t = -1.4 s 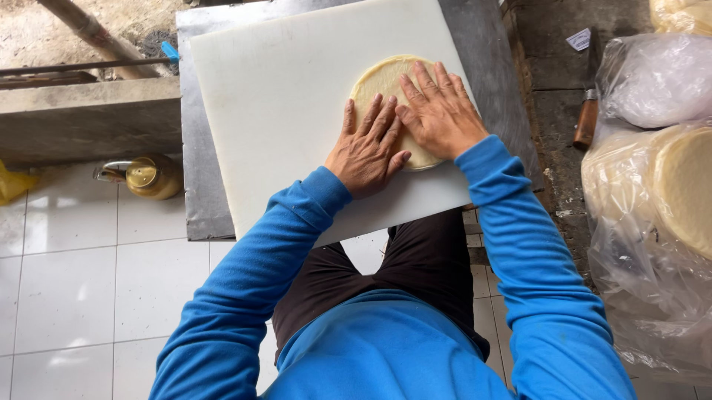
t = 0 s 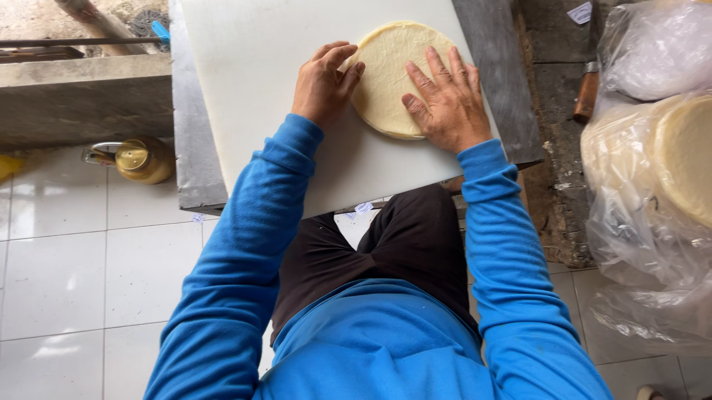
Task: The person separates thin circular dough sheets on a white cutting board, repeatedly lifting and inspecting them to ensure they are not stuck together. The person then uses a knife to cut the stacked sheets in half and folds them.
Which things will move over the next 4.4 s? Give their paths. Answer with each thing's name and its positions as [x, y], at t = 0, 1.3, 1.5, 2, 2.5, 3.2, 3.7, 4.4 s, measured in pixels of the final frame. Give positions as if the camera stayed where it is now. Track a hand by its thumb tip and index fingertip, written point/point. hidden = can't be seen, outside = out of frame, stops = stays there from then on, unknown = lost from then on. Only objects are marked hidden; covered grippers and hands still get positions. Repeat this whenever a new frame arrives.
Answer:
white cutting board: [328, 78] [341, 83] [340, 81] [340, 83] [342, 89] [331, 101] [329, 96] [340, 113]
wooden-handled knife: [591, 71] [591, 71] [591, 71] [591, 71] [591, 71] [591, 71] [603, 73] [524, 41]
left hand: [359, 68]/[352, 50] [254, 54]/[210, 26] [200, 105]/[142, 92] [186, 168]/[180, 172] [223, 150]/[199, 136] [295, 171]/[247, 157] [292, 173]/[253, 155] [300, 164]/[273, 116]
right hand: [406, 98]/[410, 67] [484, 77]/[476, 73] [484, 97]/[489, 87] [475, 104]/[494, 93] [470, 102]/[486, 94] [464, 81]/[476, 61] [572, 99]/[596, 85] [508, 88]/[509, 77]

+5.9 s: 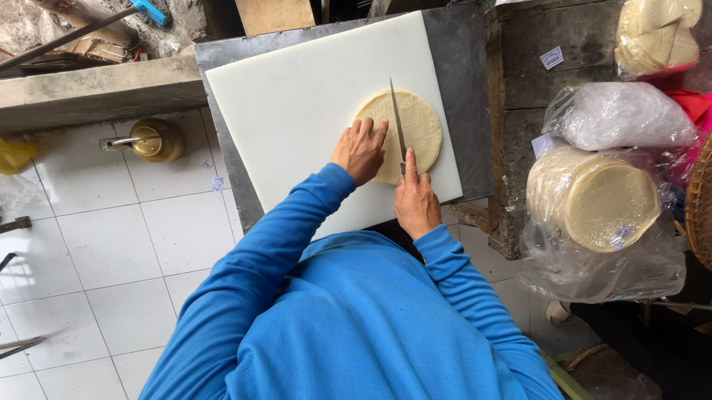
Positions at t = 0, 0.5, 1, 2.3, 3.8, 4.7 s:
wooden-handled knife: [400, 142] [398, 145] [399, 144] [401, 139] [398, 141] [407, 199]
left hand: [380, 152]/[384, 120] [381, 148]/[393, 115] [384, 136]/[399, 115] [382, 157]/[403, 101] stops
right hand: [401, 183]/[414, 148] [398, 183]/[413, 151] [396, 182]/[413, 153] [399, 177]/[413, 164] [400, 177]/[413, 161] [413, 250]/[424, 239]

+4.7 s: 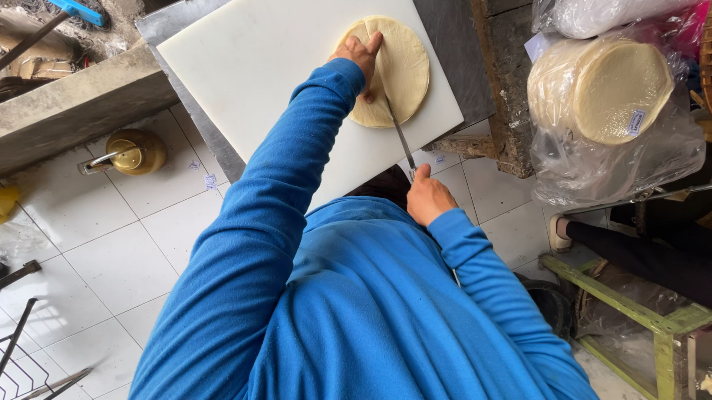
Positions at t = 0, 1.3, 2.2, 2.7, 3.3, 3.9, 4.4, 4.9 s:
stack of thin dough sheets: [382, 72] [375, 67] [372, 96] [405, 73] [391, 64] [390, 67] [389, 72] [383, 79]
wooden-handled knife: [402, 139] [446, 44] [435, 48] stops
left hand: [367, 103]/[379, 32] [356, 36]/[341, 26] [361, 93]/[356, 76] [385, 117]/[388, 123] [394, 111]/[397, 121] [373, 133]/[376, 144] [323, 168]/[319, 168] [349, 134]/[317, 107]
right hand: [420, 191]/[427, 177] [450, 79]/[464, 56] [376, 114]/[371, 101] [414, 30]/[412, 33] [370, 28]/[373, 24] [374, 51]/[374, 17] [370, 52]/[369, 25] [369, 60]/[364, 44]

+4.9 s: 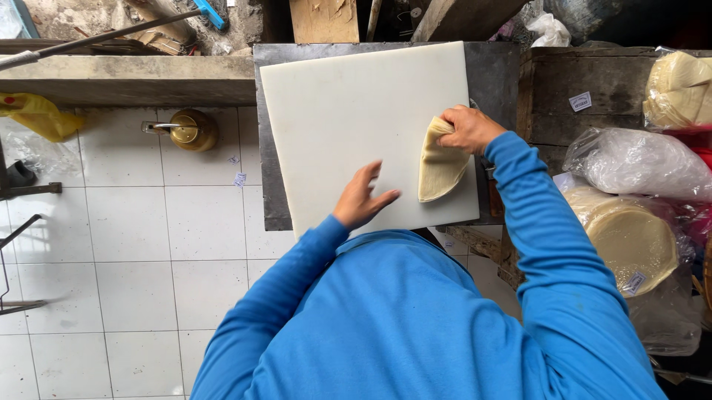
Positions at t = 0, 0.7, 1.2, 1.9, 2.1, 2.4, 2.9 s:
stack of thin dough sheets: [443, 160] [384, 184] [396, 162] [397, 163] [398, 162] [397, 159] [395, 157]
wooden-handled knife: [489, 172] [489, 172] [489, 172] [489, 172] [497, 145] [513, 156] [421, 177]
left hand: [397, 194]/[379, 161] [360, 179]/[356, 174] [361, 152]/[349, 131] [394, 173]/[380, 141] [394, 177]/[375, 144] [393, 179]/[379, 149] [408, 181]/[403, 156]
right hand: [438, 142]/[439, 127] [410, 170]/[409, 164] [427, 153]/[442, 145] [429, 168]/[444, 131] [487, 172]/[511, 152] [507, 178]/[523, 158] [433, 211]/[433, 184]

